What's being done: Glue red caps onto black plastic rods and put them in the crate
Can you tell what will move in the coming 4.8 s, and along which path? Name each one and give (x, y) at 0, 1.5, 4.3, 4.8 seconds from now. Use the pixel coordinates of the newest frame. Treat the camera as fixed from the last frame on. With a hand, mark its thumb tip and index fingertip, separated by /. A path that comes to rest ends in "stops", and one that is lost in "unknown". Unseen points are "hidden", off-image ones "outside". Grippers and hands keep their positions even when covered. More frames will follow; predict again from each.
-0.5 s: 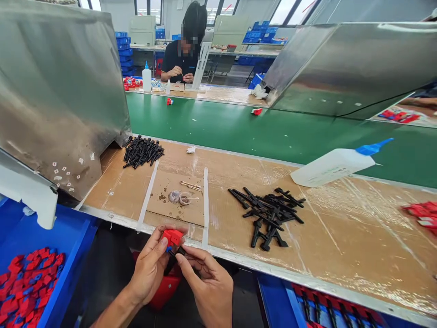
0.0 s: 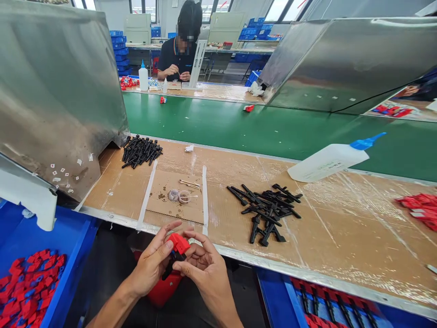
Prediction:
red cap with blue collar: (178, 243) (195, 254) outside outside
black plastic rod: (170, 265) (180, 260) outside outside
black plastic rod: hidden hidden (257, 228) (216, 244)
left hand: (171, 239)/(180, 222) (182, 264)/(192, 260) unknown
right hand: (173, 263)/(182, 235) (190, 268)/(192, 239) (252, 228)/(256, 230) (225, 251)/(214, 260)

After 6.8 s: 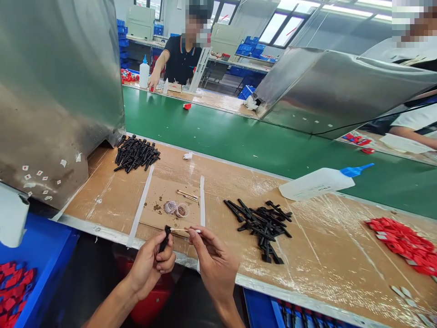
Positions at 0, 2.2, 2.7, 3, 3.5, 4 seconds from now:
black plastic rod: (165, 240) hidden hidden hidden (141, 293) (157, 283)
red cap with blue collar: hidden hidden (18, 283) outside (134, 259) (162, 269)
cotton swab glue applicator: (184, 230) (189, 214) stops
left hand: (166, 232)/(173, 244) (57, 259)/(64, 271) (30, 271)/(28, 273) outside/(9, 267) (133, 261)/(143, 249) (153, 268)/(172, 256)

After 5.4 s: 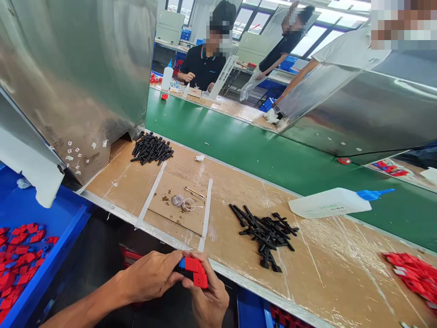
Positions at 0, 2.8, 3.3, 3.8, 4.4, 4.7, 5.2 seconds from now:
black plastic rod: hidden (293, 264) (198, 242) (172, 223) stops
cotton swab glue applicator: (195, 206) (195, 206) (195, 206) (196, 205) (199, 215) (189, 219) (187, 219)
right hand: (184, 281)/(191, 254) (303, 271)/(296, 266) (213, 244)/(209, 230) (195, 201)/(192, 199) (205, 215)/(203, 213) (195, 221)/(192, 216) (192, 220)/(189, 216)

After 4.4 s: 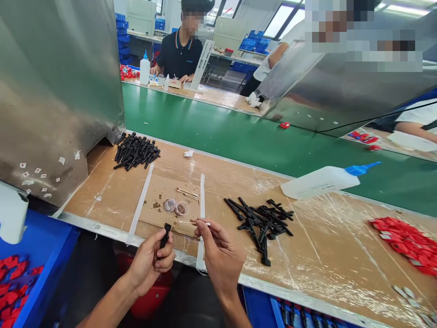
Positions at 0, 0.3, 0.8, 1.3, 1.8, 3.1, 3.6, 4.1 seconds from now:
red cap with blue collar: hidden hidden hidden hidden hidden hidden outside (138, 256)
cotton swab glue applicator: (193, 222) (183, 229) (181, 229) (181, 231) (180, 230) (187, 213) stops
left hand: (166, 230)/(171, 241) (166, 229)/(172, 240) (165, 229)/(171, 241) (166, 230)/(171, 242) (165, 230)/(172, 241) (30, 269)/(43, 271) outside (133, 250)/(144, 239)
right hand: (199, 224)/(197, 221) (189, 231)/(185, 226) (186, 231)/(182, 227) (185, 234)/(182, 229) (187, 234)/(184, 229) unknown

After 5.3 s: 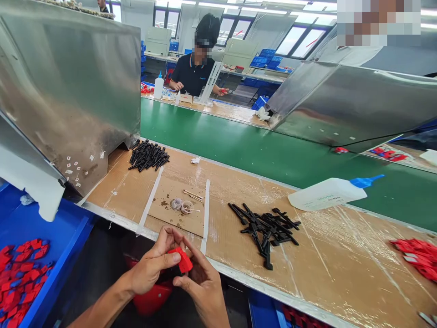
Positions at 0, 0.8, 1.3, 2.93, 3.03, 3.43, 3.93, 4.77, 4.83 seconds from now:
black plastic rod: (182, 270) (183, 267) (186, 273) outside outside hidden hidden hidden hidden
red cap with blue collar: (182, 260) (199, 263) (206, 274) outside outside hidden hidden hidden hidden
black plastic rod: hidden hidden hidden hidden hidden hidden (295, 272) (175, 234) (174, 233)
left hand: (180, 253)/(181, 240) (186, 274)/(193, 250) (189, 281)/(198, 255) unknown
right hand: (174, 279)/(183, 241) (190, 273)/(196, 249) (194, 283)/(200, 256) outside outside outside (302, 288)/(296, 277) (196, 206)/(192, 204) (199, 206)/(196, 204)

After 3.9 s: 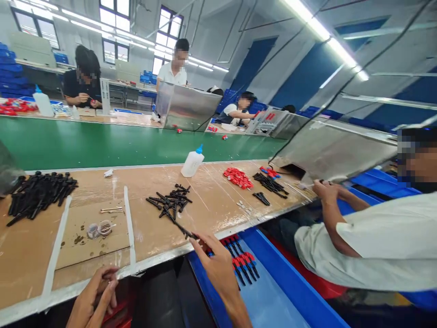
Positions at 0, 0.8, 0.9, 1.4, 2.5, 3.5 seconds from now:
black plastic rod: (186, 231) (90, 276) (89, 277) (93, 270) stops
cotton swab glue applicator: (110, 227) (110, 231) (114, 227) (117, 246) (114, 257) (118, 257)
left hand: (114, 278)/(120, 268) (89, 263)/(100, 270) stops
right hand: (190, 240)/(188, 234) (107, 228)/(106, 227) (111, 226)/(110, 225) (114, 246)/(112, 242) (107, 259)/(100, 257) (107, 262)/(97, 259)

